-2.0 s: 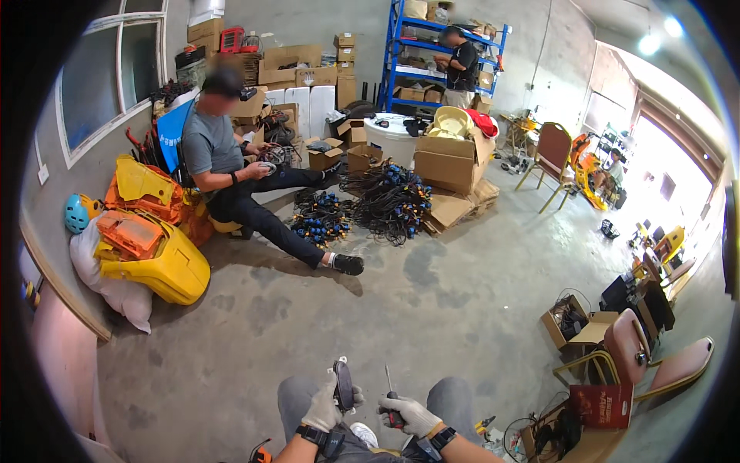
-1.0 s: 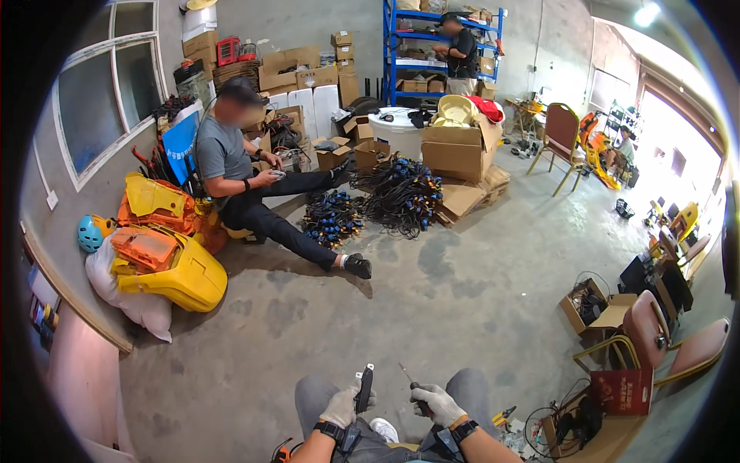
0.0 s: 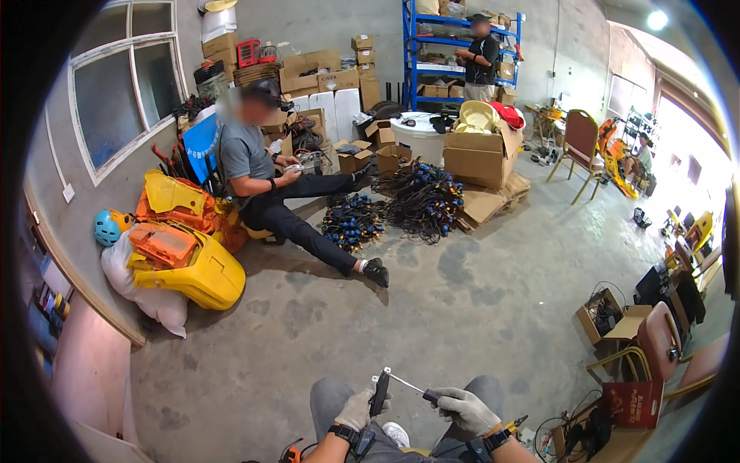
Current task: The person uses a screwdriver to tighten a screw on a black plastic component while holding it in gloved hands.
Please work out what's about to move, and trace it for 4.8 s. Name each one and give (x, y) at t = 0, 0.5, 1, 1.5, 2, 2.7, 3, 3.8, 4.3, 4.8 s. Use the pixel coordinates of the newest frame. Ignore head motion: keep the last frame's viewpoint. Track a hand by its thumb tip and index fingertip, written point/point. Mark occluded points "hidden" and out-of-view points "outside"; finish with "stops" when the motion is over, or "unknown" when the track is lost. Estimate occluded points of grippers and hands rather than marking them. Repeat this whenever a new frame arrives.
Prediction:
black plastic component with metal tabs: (379, 392) (382, 396) (381, 393) (380, 390) (384, 386) (406, 410) (407, 411) (409, 414) (412, 420) (412, 420)
screwdriver with black and red handle: (429, 395) (433, 404) (431, 403) (432, 402) (434, 390) (431, 376) (429, 376) (426, 384) stops
left hand: (369, 387)/(384, 391) (372, 391)/(388, 395) (368, 382)/(386, 386) (367, 380)/(387, 386) (369, 376)/(390, 383) (416, 412)/(420, 393) (412, 398)/(420, 388) (416, 414)/(410, 408) (418, 418)/(418, 403) (421, 415)/(413, 397)
right hand: (441, 400)/(432, 394) (447, 408)/(435, 407) (445, 407)/(436, 400) (447, 407)/(437, 401) (449, 395)/(440, 388) (424, 386)/(423, 387) (422, 385)/(422, 386) (417, 397)/(426, 397) (416, 402)/(423, 403) (422, 397)/(419, 398)

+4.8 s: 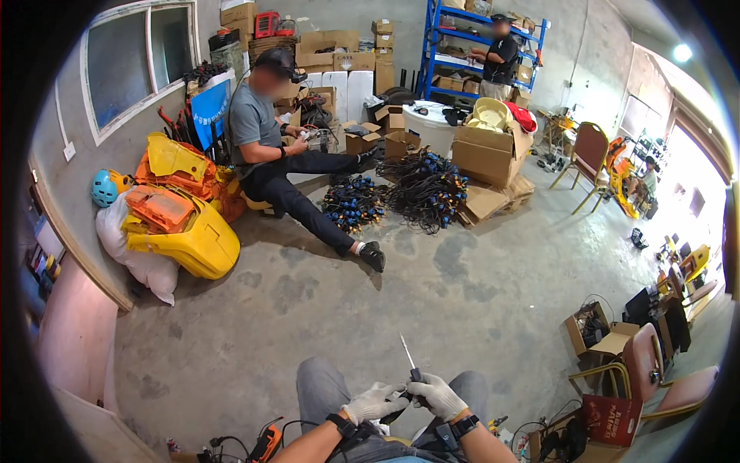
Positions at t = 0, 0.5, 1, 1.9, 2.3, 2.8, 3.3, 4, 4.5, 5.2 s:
black plastic component with metal tabs: (397, 407) (394, 408) (375, 382) (371, 384) stops
screwdriver with black and red handle: (415, 373) (417, 372) (434, 373) (423, 391) (427, 392) (424, 387) stops
left hand: (406, 403)/(399, 384) (409, 405)/(409, 383) (383, 377)/(385, 363) (380, 380)/(382, 365) (381, 387)/(381, 369) (381, 381)/(376, 366) (381, 380)/(376, 364) (376, 383)/(371, 367) stops
right hand: (409, 385)/(406, 386) (411, 386)/(404, 386) (437, 386)/(432, 382) (437, 399)/(428, 391) (438, 401)/(432, 390) (446, 387)/(438, 394) (451, 375)/(441, 380) (446, 380)/(440, 389) (444, 382)/(441, 381) (444, 383)/(442, 381)

